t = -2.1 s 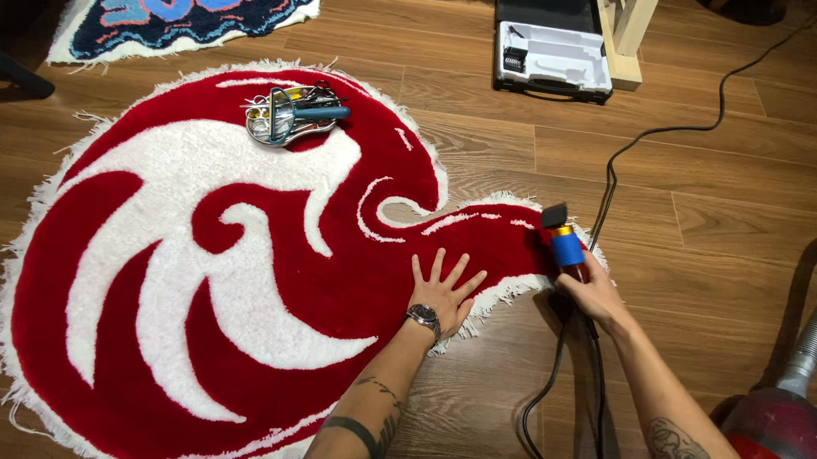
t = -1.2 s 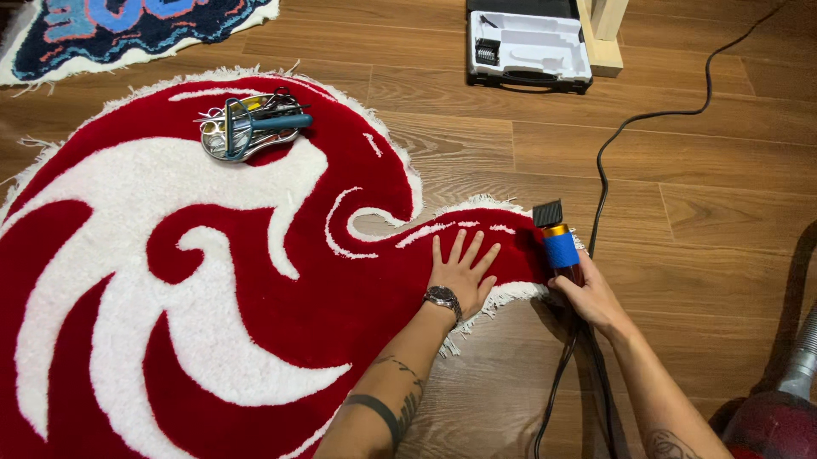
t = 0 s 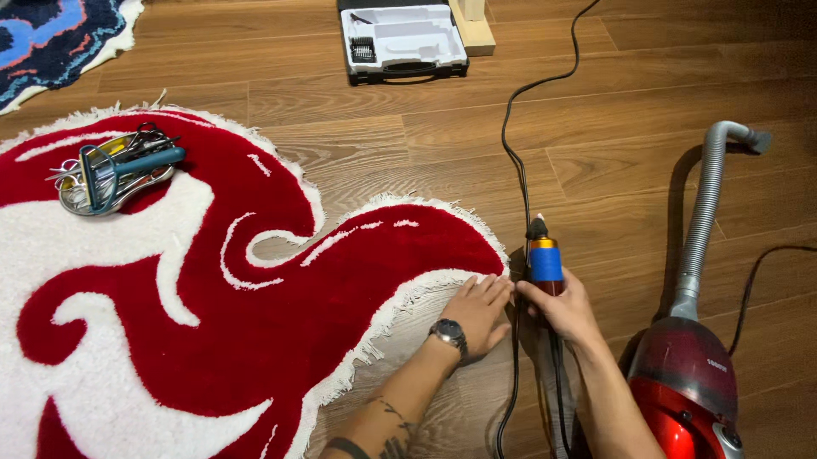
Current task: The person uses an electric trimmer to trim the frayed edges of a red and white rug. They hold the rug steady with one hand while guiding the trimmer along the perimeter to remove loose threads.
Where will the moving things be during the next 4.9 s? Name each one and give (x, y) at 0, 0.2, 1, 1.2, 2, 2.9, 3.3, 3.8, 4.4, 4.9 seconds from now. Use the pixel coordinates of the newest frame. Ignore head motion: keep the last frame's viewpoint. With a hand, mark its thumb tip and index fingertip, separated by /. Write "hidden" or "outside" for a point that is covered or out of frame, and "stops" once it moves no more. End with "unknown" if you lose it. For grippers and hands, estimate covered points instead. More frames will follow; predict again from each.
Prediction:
electric trimmer with blue grip: (545, 263) (506, 245) (527, 231) (524, 232) (529, 232) (569, 280) (565, 296) (553, 304) (541, 300) (541, 300)
left hand: (510, 328)/(511, 285) (476, 321)/(463, 280) (509, 319)/(510, 284) (469, 264)/(457, 219) (445, 271)/(444, 212) (518, 321)/(503, 278) (516, 326)/(507, 282) (516, 327)/(510, 287) stops
right hand: (519, 287)/(534, 283) (483, 274)/(515, 250) (503, 253)/(523, 246) (503, 254)/(520, 249) (503, 247)/(514, 248) (587, 287)/(553, 302) (580, 309)/(569, 288) (569, 327)/(555, 289) (543, 324)/(543, 287) (542, 324)/(540, 286)

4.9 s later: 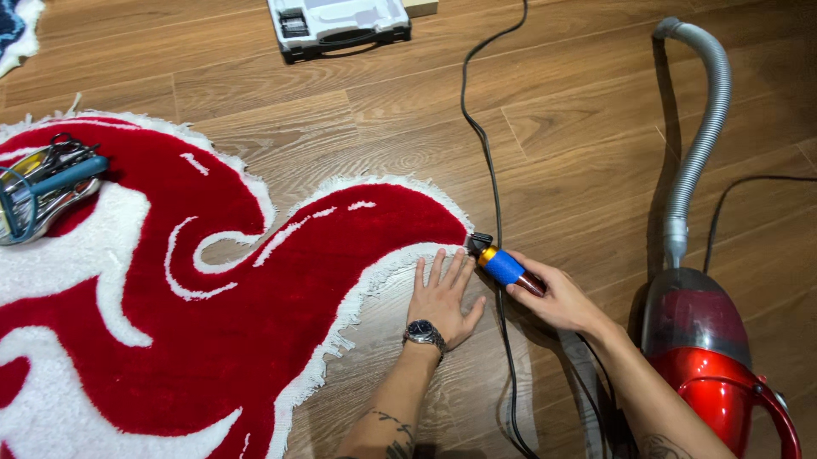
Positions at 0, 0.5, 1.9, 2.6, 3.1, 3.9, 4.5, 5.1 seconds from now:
electric trimmer with blue grip: (503, 266) (505, 265) (492, 262) (495, 266) (489, 261) (478, 260) (490, 264) (484, 259)
left hand: (485, 300)/(474, 259) (485, 300)/(472, 257) (485, 300)/(469, 262) (484, 300)/(469, 262) (476, 300)/(462, 275) (475, 301)/(463, 279) (473, 297)/(462, 271) (471, 298)/(460, 278)
right hand: (505, 290)/(502, 252) (506, 288)/(504, 253) (492, 284)/(489, 249) (495, 285)/(493, 253) (490, 281)/(488, 250) (477, 278)/(475, 248) (496, 283)/(493, 254) (489, 274)/(486, 250)

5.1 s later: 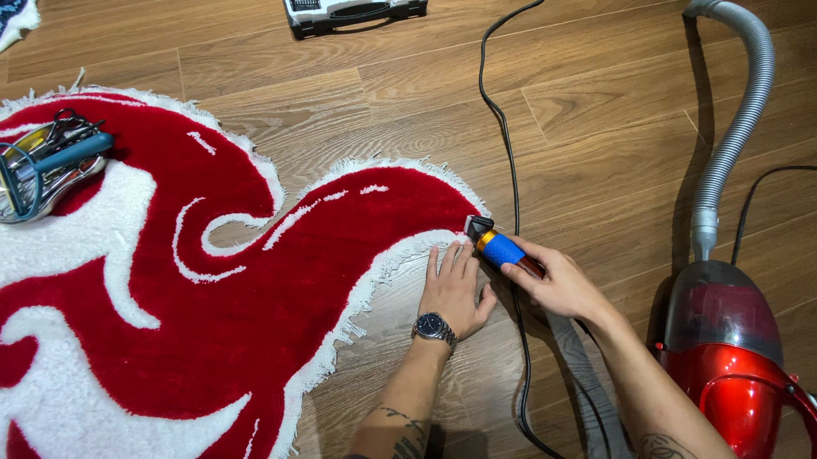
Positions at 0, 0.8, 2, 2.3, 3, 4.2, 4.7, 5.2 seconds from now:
electric trimmer with blue grip: (503, 250) (489, 247) (524, 245) (518, 245) (507, 243) (485, 240) (490, 240) (491, 247)
right hand: (508, 265)/(505, 240) (493, 265)/(489, 238) (524, 257)/(519, 229) (521, 257)/(514, 232) (515, 253)/(509, 232) (487, 253)/(483, 229) (489, 252)/(485, 223) (496, 265)/(489, 230)

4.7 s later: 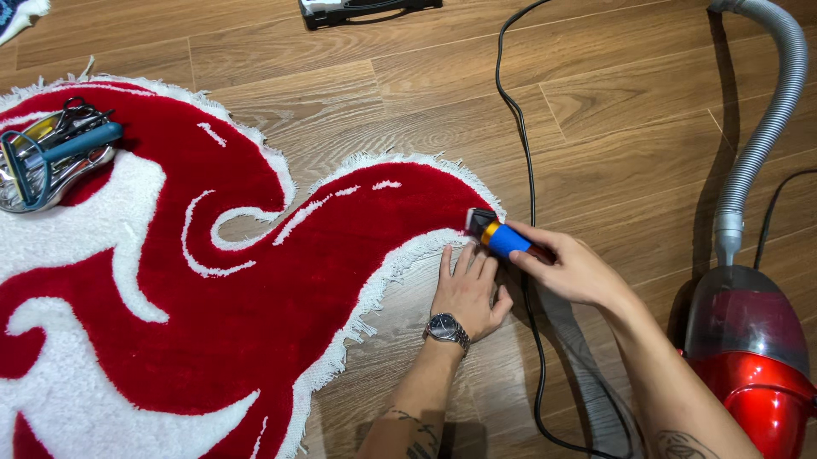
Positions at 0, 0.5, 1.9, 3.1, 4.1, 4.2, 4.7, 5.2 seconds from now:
electric trimmer with blue grip: (507, 241) (507, 248) (505, 251) (487, 243) (545, 244) (542, 244) (498, 233) (481, 236)
left hand: (502, 293)/(494, 267) (500, 289)/(484, 267) (500, 289)/(485, 274) (502, 296)/(489, 269) (506, 289)/(493, 249) (507, 289)/(495, 250) (500, 286)/(496, 256) (490, 293)/(485, 257)
right hand: (507, 253)/(501, 223) (512, 266)/(505, 230) (511, 270)/(503, 231) (493, 261)/(483, 226) (541, 262)/(541, 225) (540, 258)/(538, 226) (500, 244)/(498, 220) (483, 252)/(480, 221)

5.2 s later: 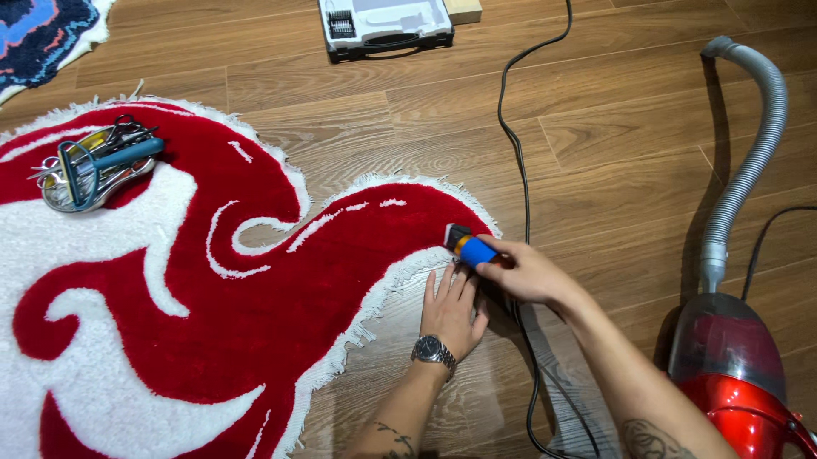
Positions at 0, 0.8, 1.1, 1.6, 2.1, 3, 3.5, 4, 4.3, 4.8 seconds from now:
electric trimmer with blue grip: (476, 252) (466, 271) (473, 278) (490, 276) (456, 274) (490, 282) (420, 310) (367, 305) (370, 299) (371, 294)
left hand: (483, 307)/(480, 273) (457, 310)/(441, 274) (458, 308)/(441, 274) (457, 308)/(441, 274) (454, 309)/(441, 274) (453, 307)/(441, 274) (361, 294)/(362, 270) (339, 297)/(340, 263) unknown
right hand: (476, 266)/(476, 238) (462, 294)/(473, 257) (467, 304)/(480, 264) (483, 299)/(500, 263) (450, 298)/(463, 258) (490, 288)/(485, 292) (404, 320)/(412, 309) (346, 306)/(363, 320) (359, 297)/(367, 311) (362, 291)/(368, 306)

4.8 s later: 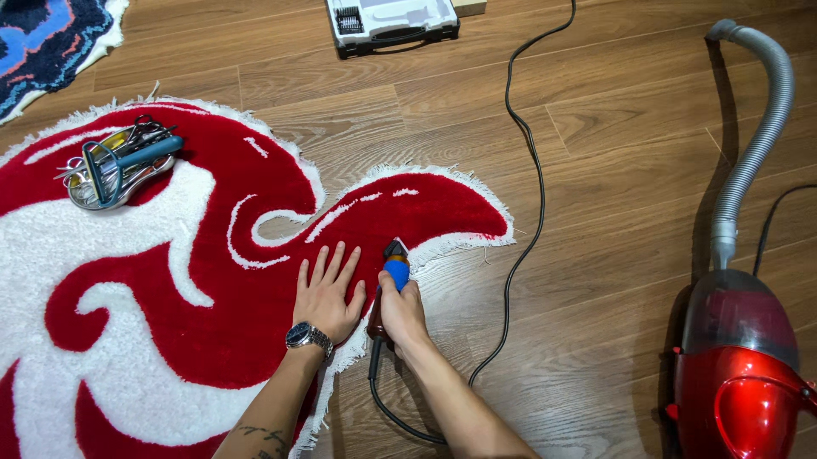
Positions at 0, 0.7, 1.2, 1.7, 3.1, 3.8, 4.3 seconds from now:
right hand: (386, 273)/(391, 290) (383, 282)/(382, 298) (395, 278)/(394, 291) (398, 271)/(396, 285) (404, 267)/(402, 281) (406, 264)/(404, 279) (410, 262)/(408, 277)

